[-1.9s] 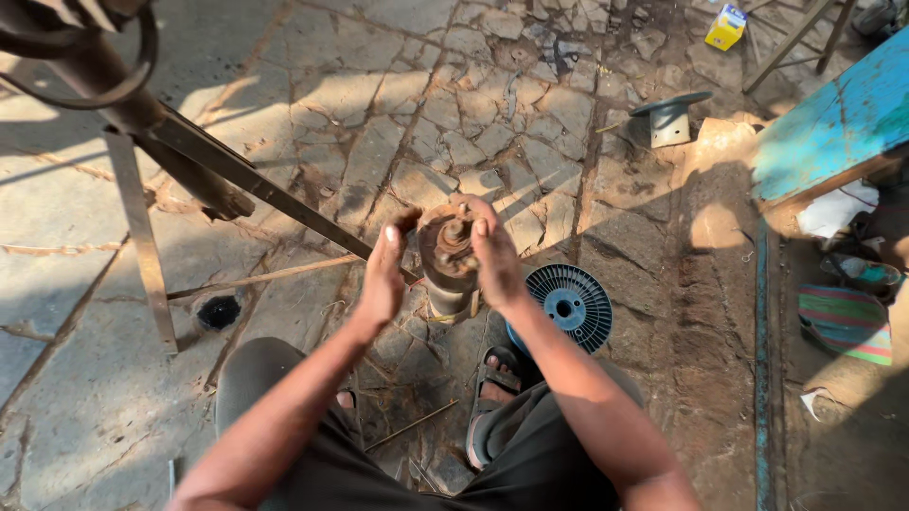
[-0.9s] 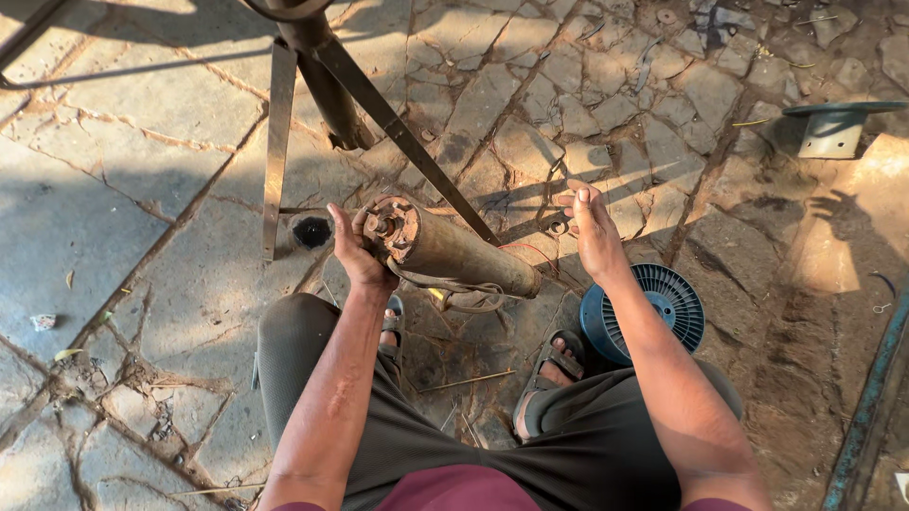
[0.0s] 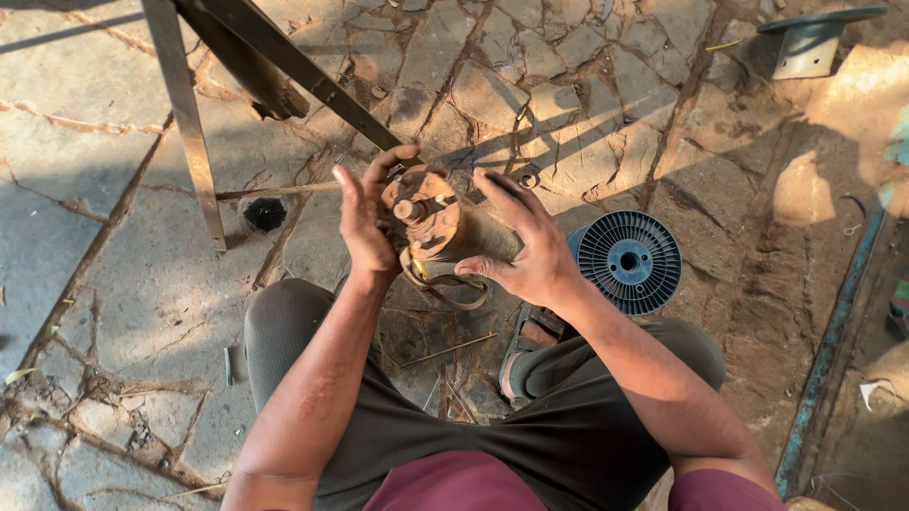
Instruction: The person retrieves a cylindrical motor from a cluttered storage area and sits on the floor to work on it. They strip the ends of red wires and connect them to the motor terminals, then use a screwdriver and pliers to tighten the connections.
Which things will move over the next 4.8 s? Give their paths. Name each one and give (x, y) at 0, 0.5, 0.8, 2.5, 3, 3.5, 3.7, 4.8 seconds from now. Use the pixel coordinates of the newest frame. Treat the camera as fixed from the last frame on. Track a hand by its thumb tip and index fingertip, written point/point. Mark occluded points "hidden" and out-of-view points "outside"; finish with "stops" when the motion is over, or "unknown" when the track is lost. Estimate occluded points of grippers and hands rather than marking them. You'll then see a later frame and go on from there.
rusty cylindrical motor: (447, 223) (505, 209) (521, 231) hidden (484, 213) (500, 206) (518, 209) (546, 212)
small yellow tub of tools: hidden (824, 482) (824, 482) outside outside (655, 479) (658, 477) (690, 489)
red-handled pliers: hidden hidden hidden outside outside (674, 467) (677, 466) (697, 478)
left hand: (331, 169)/(414, 152) (419, 153)/(486, 137) (430, 172)/(502, 146) unknown
right hand: (461, 275)/(481, 180) (502, 258)/(544, 175) (517, 280)/(565, 194) outside outside (640, 496)/(629, 498) (652, 498)/outside outside

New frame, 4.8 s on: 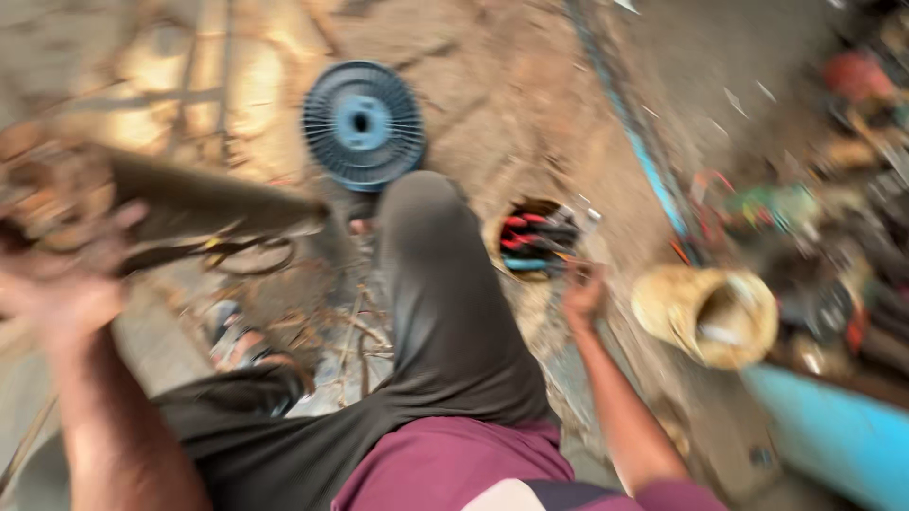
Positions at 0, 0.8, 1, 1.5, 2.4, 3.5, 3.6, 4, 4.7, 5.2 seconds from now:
rusty cylindrical motor: (163, 196) (160, 199) (165, 204) (183, 205) stops
thin metal screwdriver: hidden (606, 179) (609, 174) (276, 292) (208, 331) (102, 428) (88, 434) (93, 432) (27, 317) outside
red-handled pliers: (521, 230) (521, 230) (521, 230) (521, 230) (521, 230) hidden hidden hidden (651, 189) outside
left hand: (146, 222)/outside (219, 196)/(50, 197) (249, 216)/(71, 209) (241, 336)/(222, 300) (202, 339)/(243, 333) (109, 444)/(157, 427) (99, 453)/(151, 436) (106, 451)/(153, 435) outside (7, 186)/outside
right hand: (572, 256)/(574, 258) (650, 159)/(664, 159) (669, 163)/(693, 154) (326, 298)/(307, 299) (530, 249)/(552, 238) (483, 240)/(502, 227) (471, 235)/(491, 222) (467, 227)/(493, 220) (633, 204)/(626, 194) (364, 239)/outside

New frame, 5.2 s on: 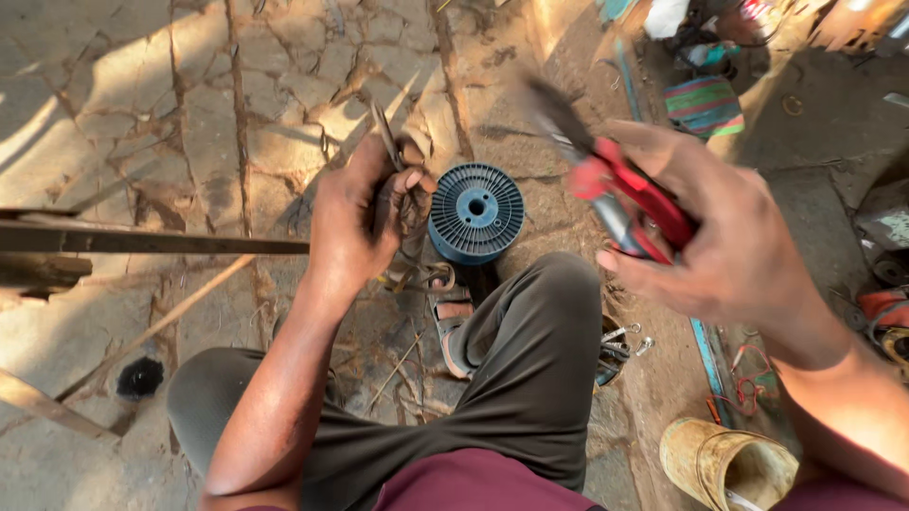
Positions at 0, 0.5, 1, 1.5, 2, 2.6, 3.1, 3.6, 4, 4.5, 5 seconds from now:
thin metal screwdriver: (391, 148) (422, 155) (419, 164) (419, 165) (412, 157) (308, 166) (278, 211) (231, 207) (286, 222) (320, 186) (340, 187)
red-handled pliers: (599, 173) (499, 51) (473, 117) (597, 78) (462, 150) (447, 141) (437, 144) (476, 160) (494, 164) (461, 124) (278, 128)
left hand: (404, 171)/(411, 154) (434, 178)/(431, 154) (418, 178)/(430, 158) (417, 175)/(433, 161) (412, 179)/(414, 164) (308, 173)/(301, 150) (274, 215)/(264, 192) (216, 236)/(226, 181) (293, 218)/(316, 204) (320, 188)/(327, 167) (357, 198)/(365, 177)
right hand: (612, 257)/(639, 132) (546, 172)/outside (572, 212)/(512, 69) (590, 198)/(594, 77) (459, 181)/(452, 164) (463, 201)/(446, 184) (467, 208)/(457, 190) (498, 197)/(486, 185) (501, 187)/(495, 176) (493, 205)/(502, 108) (464, 197)/(384, 88)

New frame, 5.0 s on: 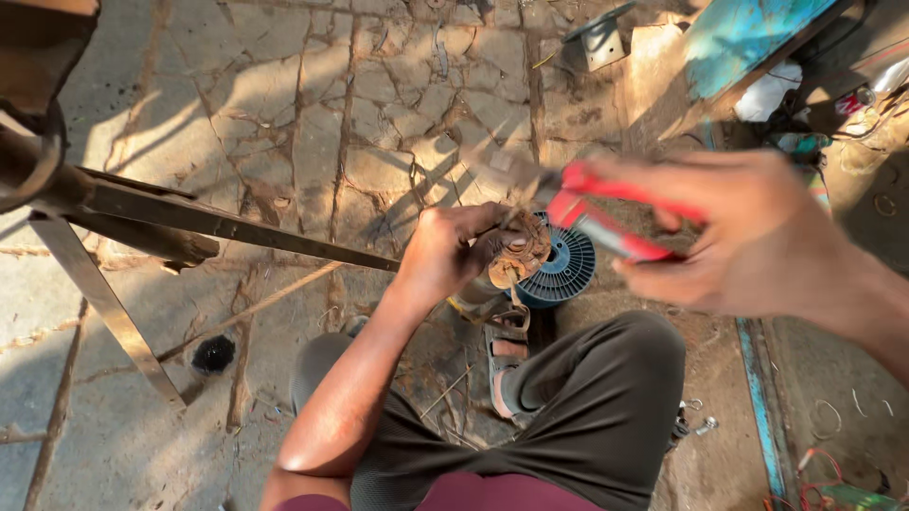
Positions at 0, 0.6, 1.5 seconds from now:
thin metal screwdriver: (490, 227) (512, 220) (518, 235)
red-handled pliers: (571, 199) (660, 145) (675, 225)
left hand: (501, 239)/(516, 223) (485, 242)/(523, 205) (541, 243)/(542, 239)
right hand: (634, 261)/(591, 163) (646, 255)/(629, 141) (719, 326)/(741, 191)

